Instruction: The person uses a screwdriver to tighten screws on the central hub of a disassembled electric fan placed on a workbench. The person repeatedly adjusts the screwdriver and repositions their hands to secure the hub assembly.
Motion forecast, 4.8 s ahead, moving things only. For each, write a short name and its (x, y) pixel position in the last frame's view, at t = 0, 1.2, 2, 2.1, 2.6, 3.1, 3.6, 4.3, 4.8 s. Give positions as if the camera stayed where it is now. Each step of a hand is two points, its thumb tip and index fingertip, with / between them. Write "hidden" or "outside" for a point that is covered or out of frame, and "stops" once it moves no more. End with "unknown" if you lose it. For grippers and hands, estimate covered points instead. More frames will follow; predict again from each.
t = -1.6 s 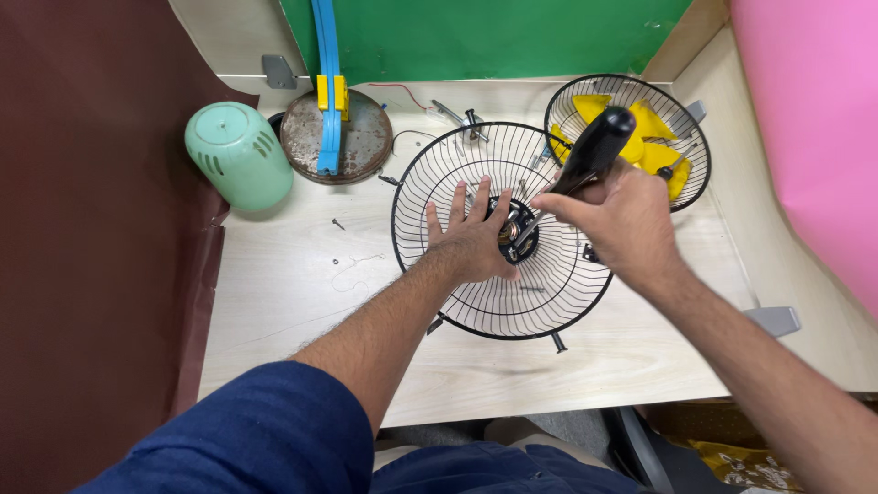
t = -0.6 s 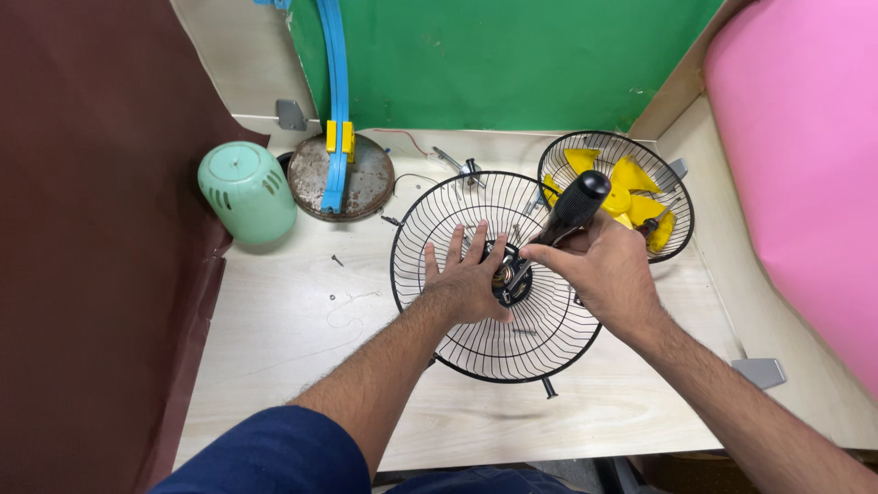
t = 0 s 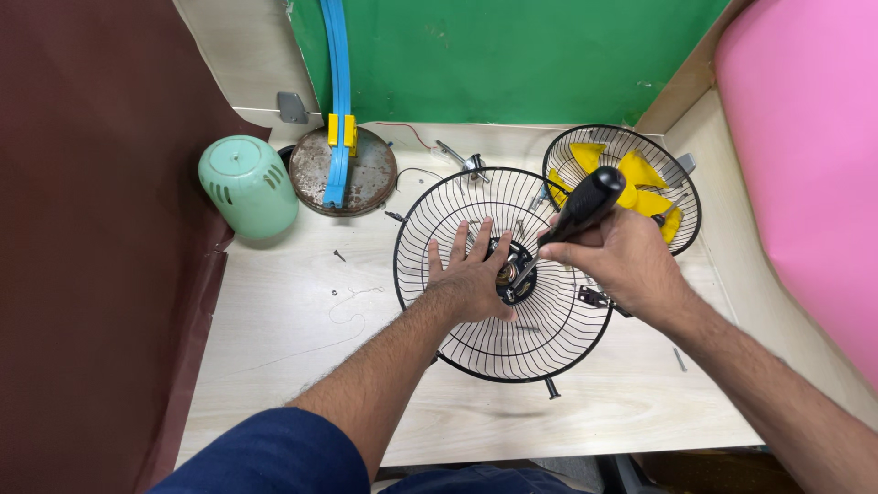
black-handled screwdriver: (568, 222) (583, 216) (578, 222) (581, 220) (581, 215) (575, 216) (559, 218) (561, 214) (604, 189)
right hand: (548, 254)/(564, 230) (552, 244)/(551, 231) (560, 257)/(552, 233) (560, 251)/(551, 229) (551, 250)/(556, 224) (555, 247)/(558, 221) (552, 246)/(546, 222) (549, 243)/(541, 220) (584, 215)/(580, 195)

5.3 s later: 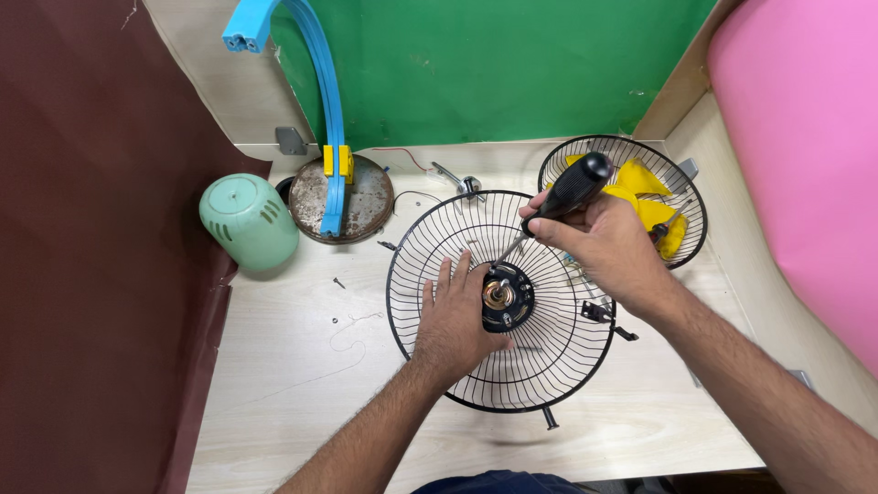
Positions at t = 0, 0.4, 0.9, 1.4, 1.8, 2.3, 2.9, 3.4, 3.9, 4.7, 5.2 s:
black-handled screwdriver: (551, 207) (524, 229) (515, 213) (519, 207) (535, 196) (534, 267) (525, 269) (540, 268) (537, 273) (527, 279) (525, 277)
left hand: (509, 349)/(480, 265) (511, 348)/(486, 265) (511, 352)/(491, 263) (511, 351)/(492, 264) (500, 354)/(490, 266) (503, 281)/(487, 278) (495, 281)/(486, 275) (490, 297)/(475, 297) (499, 313)/(484, 307) (496, 327)/(481, 283) (494, 321)/(483, 303)
right hand: (538, 225)/(534, 210) (513, 251)/(509, 230) (495, 235)/(517, 213) (513, 240)/(512, 214) (514, 226)/(524, 210) (516, 281)/(515, 295) (510, 285)/(522, 296) (526, 283)/(541, 292) (524, 288)/(535, 290) (517, 296)/(528, 297) (518, 294)/(527, 294)

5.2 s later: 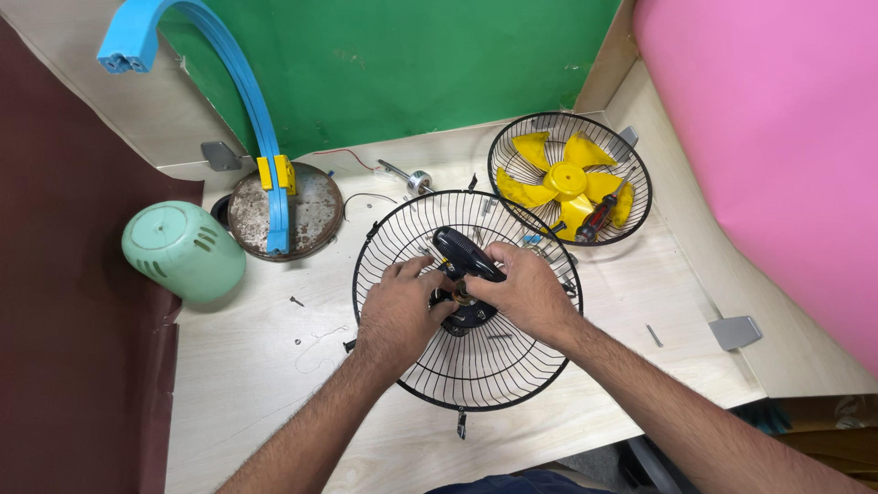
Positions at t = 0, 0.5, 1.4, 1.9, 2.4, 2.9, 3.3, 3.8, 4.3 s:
black-handled screwdriver: (477, 265) (482, 266) (536, 205) (532, 217) (529, 207) (533, 195) (531, 193) (512, 193) (496, 193)
left hand: (451, 313)/(440, 295) (449, 302)/(436, 283) (493, 335)/(476, 267) stops
right hand: (471, 283)/(481, 281) (472, 286)/(484, 283) (514, 219)/(536, 200) (507, 242)/(510, 224) (503, 233)/(507, 217) (507, 218)/(510, 206) (505, 217)/(509, 205) (483, 226)/(493, 212) (480, 226)/(494, 203)

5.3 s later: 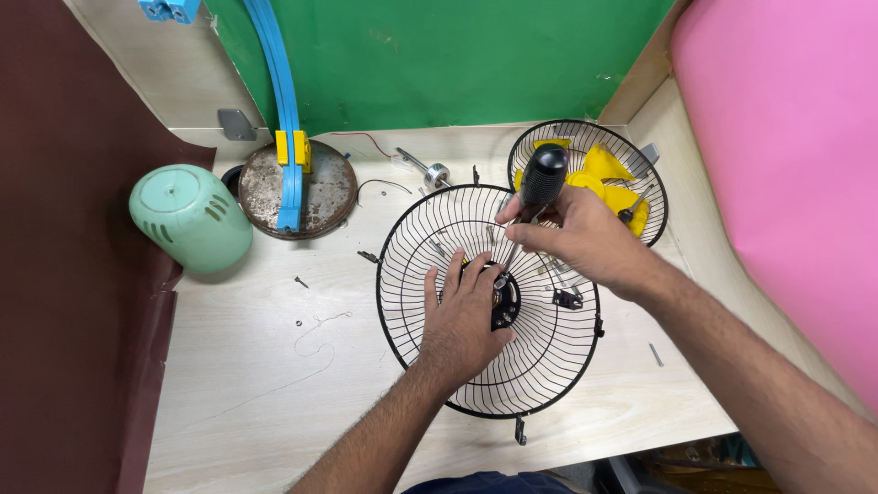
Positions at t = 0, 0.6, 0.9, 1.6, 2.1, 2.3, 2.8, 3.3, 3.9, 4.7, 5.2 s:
black-handled screwdriver: (535, 198) (542, 198) (538, 197) (554, 192) (558, 200) (553, 205) (542, 188) (573, 199) (569, 276) (594, 313) (594, 287)
black wire fan guard with motor hub: (488, 299) (490, 299) (490, 299) (490, 298) (490, 298) (489, 297) (489, 297) (489, 298) (486, 302) (487, 298) (483, 275)
left hand: (508, 342)/(494, 268) (512, 342)/(489, 260) (511, 341)/(490, 259) (512, 341)/(487, 257) (512, 341)/(488, 257) (512, 340)/(487, 258) (512, 341)/(484, 254) (512, 341)/(481, 251) (479, 338)/(457, 294) (496, 348)/(490, 265) (502, 315)/(483, 254)
right hand: (508, 236)/(505, 220) (509, 233)/(524, 219) (519, 237)/(515, 216) (521, 224)/(543, 218) (517, 229)/(527, 221) (528, 234)/(517, 215) (523, 227)/(525, 205) (529, 205)/(534, 216) (525, 285)/(524, 284) (554, 329)/(552, 308) (552, 304)/(555, 285)

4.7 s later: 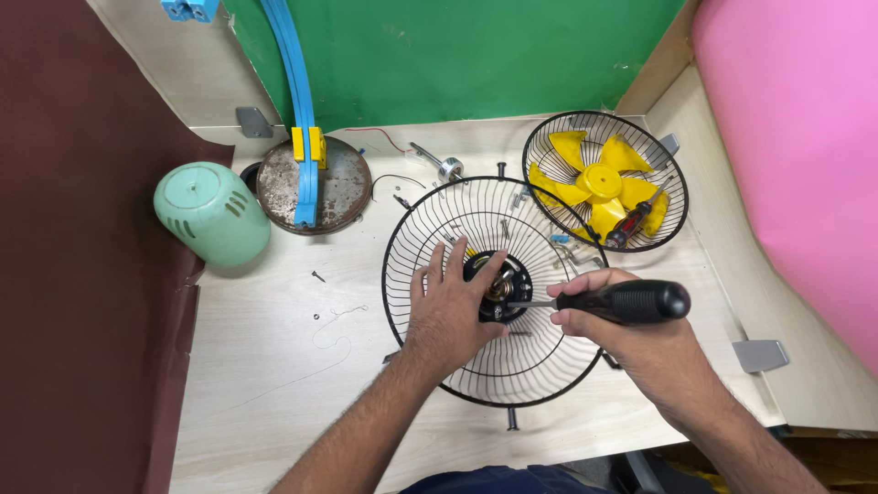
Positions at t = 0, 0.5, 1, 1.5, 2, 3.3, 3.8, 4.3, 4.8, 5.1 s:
black-handled screwdriver: (604, 302) (605, 277) (602, 267) (593, 259) (577, 222) (558, 209) (558, 217) (575, 221) (571, 211) (570, 226)
black wire fan guard with motor hub: (497, 288) (494, 265) stops
left hand: (506, 338)/(500, 255) (512, 305)/(493, 244) (506, 321)/(489, 243) stops
right hand: (562, 318)/(562, 297) (561, 293)/(565, 275) (557, 284)/(560, 266) (553, 277)/(557, 260) (543, 249)/(550, 235) (525, 238)/(531, 220) (534, 249)/(534, 230) (539, 248)/(537, 227) (540, 240)/(564, 228) (530, 253)/(531, 235)

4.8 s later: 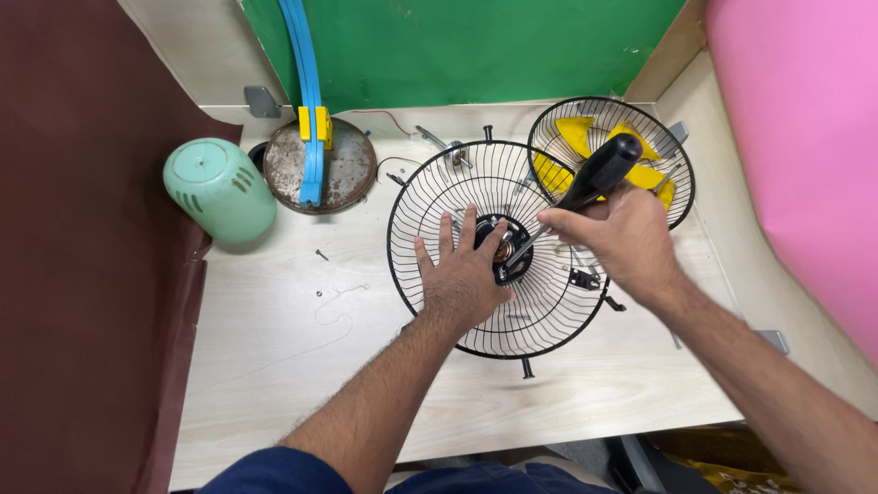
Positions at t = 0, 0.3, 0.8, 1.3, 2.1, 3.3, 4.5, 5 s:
black-handled screwdriver: (580, 189) (580, 203) (566, 209) (575, 206) (585, 192) (554, 203) (565, 192) (579, 187)
right hand: (549, 219)/(572, 207) (540, 230)/(541, 213) (552, 242)/(538, 223) (558, 235)/(542, 215) (545, 217)/(552, 200) (530, 236)/(519, 218) (545, 227)/(538, 202) (538, 221)/(551, 209)

